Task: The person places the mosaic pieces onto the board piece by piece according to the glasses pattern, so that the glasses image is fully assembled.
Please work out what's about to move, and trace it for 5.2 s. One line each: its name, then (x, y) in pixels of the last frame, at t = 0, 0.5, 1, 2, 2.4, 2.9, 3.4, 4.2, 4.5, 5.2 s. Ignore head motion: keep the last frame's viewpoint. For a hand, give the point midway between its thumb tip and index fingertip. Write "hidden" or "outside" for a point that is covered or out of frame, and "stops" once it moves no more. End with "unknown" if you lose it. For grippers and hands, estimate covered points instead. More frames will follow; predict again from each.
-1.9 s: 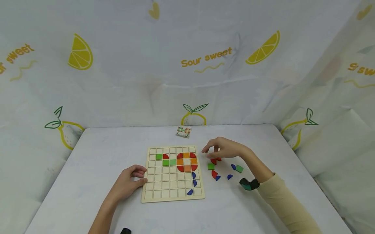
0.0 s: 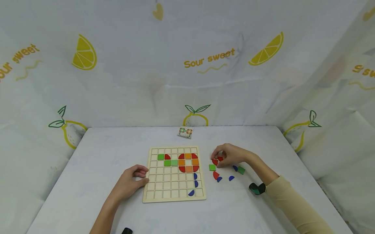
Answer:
red quarter-circle tile: (215, 162) (213, 158) (200, 155) (169, 153) (161, 156) (156, 156) stops
right hand: (219, 164) (217, 161) (203, 157) (172, 155) (163, 159) (158, 159) (157, 159) (158, 156) (164, 151) (184, 142)

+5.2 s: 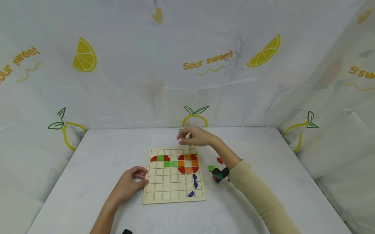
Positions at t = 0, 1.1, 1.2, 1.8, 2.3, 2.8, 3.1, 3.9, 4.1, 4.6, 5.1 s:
bright green square tile: (212, 168) (212, 168) (212, 168) (211, 166) (211, 166) (199, 159) (188, 157) (162, 160) (158, 163) (153, 165) (153, 165)
right hand: (183, 143) (214, 165) (215, 168) (216, 169) (215, 168) (202, 162) (193, 159) (167, 163) (162, 166) (157, 168) (157, 167)

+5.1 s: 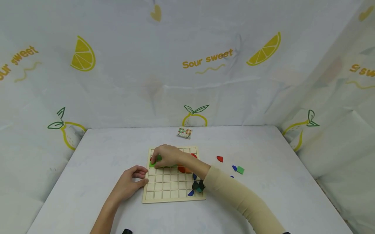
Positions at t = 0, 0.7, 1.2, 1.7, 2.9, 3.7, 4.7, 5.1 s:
red quarter-circle tile: (220, 159) (220, 159) (220, 159) (220, 159) (220, 159) (221, 159) (208, 156) (195, 156)
right hand: (157, 167) (166, 159) (181, 154) (200, 154) (222, 161) (224, 162) (211, 158) (198, 159)

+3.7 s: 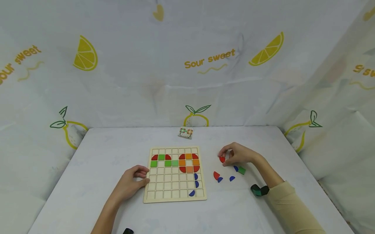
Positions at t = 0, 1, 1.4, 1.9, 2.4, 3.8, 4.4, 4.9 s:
red quarter-circle tile: (222, 159) (209, 156) (196, 156) (176, 158) (160, 165) (154, 171) stops
right hand: (226, 162) (213, 158) (199, 159) (179, 161) (162, 169) (158, 173) (163, 167) (178, 160)

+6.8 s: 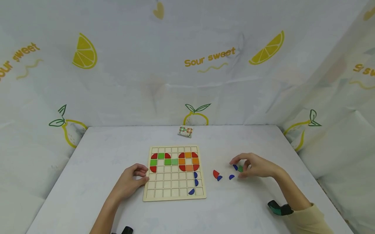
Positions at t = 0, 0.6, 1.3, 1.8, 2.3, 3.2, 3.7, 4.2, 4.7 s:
light green square tile: (241, 169) (241, 169) (241, 168) (240, 165) (228, 161) (188, 159) (168, 165) (160, 170) (160, 169)
right hand: (240, 171) (244, 171) (245, 171) (244, 168) (232, 164) (190, 162) (171, 167) (163, 172) (164, 171)

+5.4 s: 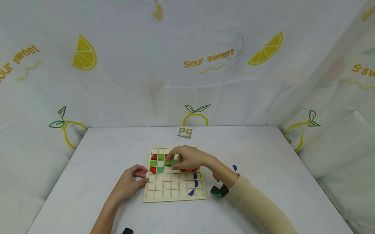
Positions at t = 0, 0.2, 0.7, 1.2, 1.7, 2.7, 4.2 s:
red quarter-circle tile: (215, 176) (215, 176) (215, 176) (215, 176) (215, 174) (214, 174) (199, 162)
right hand: (173, 166) (181, 164) (202, 163) (214, 170) (220, 174) (218, 176) (203, 164)

